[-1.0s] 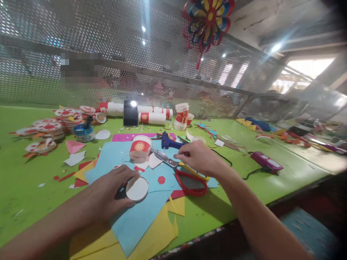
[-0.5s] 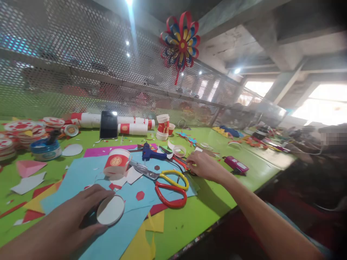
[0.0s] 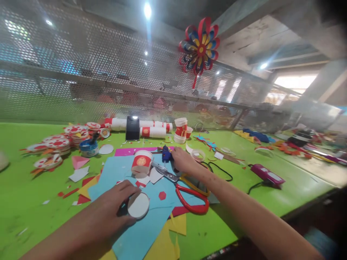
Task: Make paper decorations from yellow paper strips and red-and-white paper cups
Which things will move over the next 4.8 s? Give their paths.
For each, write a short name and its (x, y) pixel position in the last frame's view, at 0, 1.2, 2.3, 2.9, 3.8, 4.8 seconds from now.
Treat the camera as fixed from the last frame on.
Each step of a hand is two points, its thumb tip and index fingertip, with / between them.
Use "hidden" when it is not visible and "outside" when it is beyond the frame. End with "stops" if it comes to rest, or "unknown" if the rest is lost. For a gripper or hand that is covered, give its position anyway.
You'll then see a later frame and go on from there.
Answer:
white round paper cup base: hidden (136, 205) (137, 205) (137, 205) (137, 203) (136, 187)
blue hot glue gun: (167, 154) (173, 174) (162, 186) (162, 186) (167, 179) (183, 154)
right hand: (170, 161)/(170, 157) (181, 179)/(178, 184) (166, 193)/(176, 198) (166, 193)/(177, 198) (171, 187)/(174, 192) (184, 159)/(182, 153)

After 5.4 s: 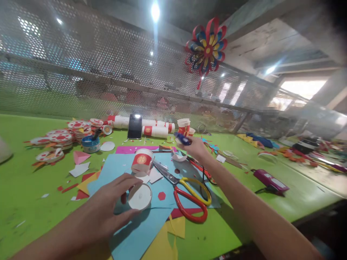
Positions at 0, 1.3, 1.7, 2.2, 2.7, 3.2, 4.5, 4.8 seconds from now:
blue hot glue gun: (183, 140) (205, 162) stops
left hand: (139, 205)/(146, 191) (138, 210)/(144, 192) (136, 205)/(146, 181) (138, 211)/(144, 188) (137, 211)/(142, 190) (138, 211)/(143, 193) (135, 202)/(143, 180) (135, 204)/(144, 181)
right hand: (179, 145)/(182, 144) (200, 168)/(196, 160) (165, 199)/(165, 198) (163, 195)/(165, 199) (162, 194)/(162, 199) (152, 194)/(155, 199) (170, 198)/(168, 199) (168, 193)/(169, 200)

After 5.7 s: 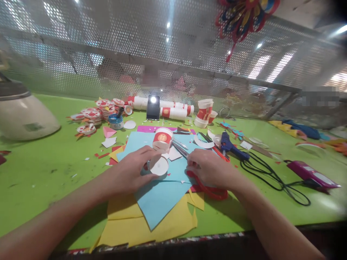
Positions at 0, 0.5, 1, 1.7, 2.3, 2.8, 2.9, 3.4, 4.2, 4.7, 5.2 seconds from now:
white round paper cup base: (159, 165) (159, 168) (159, 167) (159, 168) (159, 169) (159, 169) (159, 169) (161, 169) (161, 172) (163, 171) (163, 169)
small red paper hexagon: (190, 173) (190, 173) (191, 172) (192, 172) (193, 171) (191, 166) (190, 165) (169, 167) (163, 172) stops
scissors with red and yellow handles: (188, 155) (188, 155) (188, 155) (199, 161) stops
left hand: (159, 175)/(165, 158) (160, 177)/(165, 160) (159, 177)/(164, 162) (159, 176)/(164, 162) (159, 177)/(163, 164) (158, 178)/(164, 164) (159, 178)/(164, 165) (160, 179)/(165, 161) (161, 183)/(165, 167) (160, 182)/(167, 164) (161, 180)/(167, 162)
right hand: (191, 167)/(191, 171) (193, 173)/(195, 177) (192, 169)/(192, 173) (200, 177)/(195, 173) (198, 174)/(195, 175) (194, 169)/(195, 171) (190, 165)/(192, 167) (170, 166)/(171, 169) (165, 169)/(165, 171) (171, 157)/(172, 159) (168, 172)/(164, 156)

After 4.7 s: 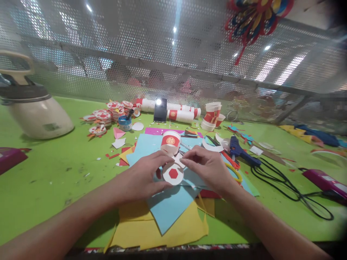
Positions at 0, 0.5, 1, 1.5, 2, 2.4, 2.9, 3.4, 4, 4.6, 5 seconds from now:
right hand: (182, 159)/(182, 162) (178, 175)/(174, 158) (179, 180)/(174, 157) (182, 175)/(172, 172) (180, 176)/(173, 177) (178, 175)/(171, 175) (192, 162)/(190, 158) (180, 174)/(176, 155) (177, 172)/(175, 156) (176, 173)/(174, 157) (177, 170)/(175, 158)

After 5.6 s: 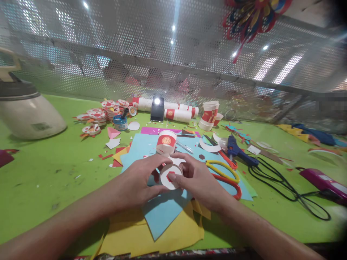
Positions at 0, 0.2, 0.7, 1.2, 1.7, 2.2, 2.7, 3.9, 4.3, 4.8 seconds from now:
right hand: (170, 176)/(168, 158) (170, 176)/(169, 158) (170, 177)/(169, 159) (170, 178)/(169, 159) (178, 167)/(172, 158) (171, 175)/(168, 160) (175, 164)/(170, 158) (170, 172)/(168, 160) (171, 173)/(169, 160) (170, 178)/(168, 160)

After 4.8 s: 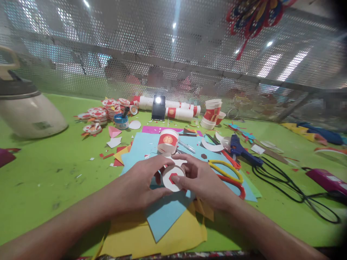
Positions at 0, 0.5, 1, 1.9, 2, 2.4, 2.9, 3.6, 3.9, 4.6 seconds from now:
white round paper cup base: (173, 178) (174, 178) (173, 177) (173, 177) (174, 178) (174, 178) (174, 179) (172, 168) stops
small red paper hexagon: (173, 178) (173, 179) (173, 177) (173, 178) (174, 178) (174, 178) (174, 180) (172, 168) stops
left hand: (173, 189)/(173, 175) (172, 190)/(174, 174) (171, 189)/(174, 172) (175, 188)/(178, 169) (175, 188)/(178, 170) (174, 187)/(178, 170) (174, 189)/(179, 174) (170, 181)/(177, 156) (173, 182)/(177, 154) (170, 180)/(175, 152)
right hand: (172, 179)/(170, 160) (174, 175)/(172, 159) (176, 169)/(172, 158) (174, 177)/(171, 161) (173, 179)/(171, 160) (173, 180)/(170, 162) (173, 173)/(170, 162) (181, 163)/(174, 155) stops

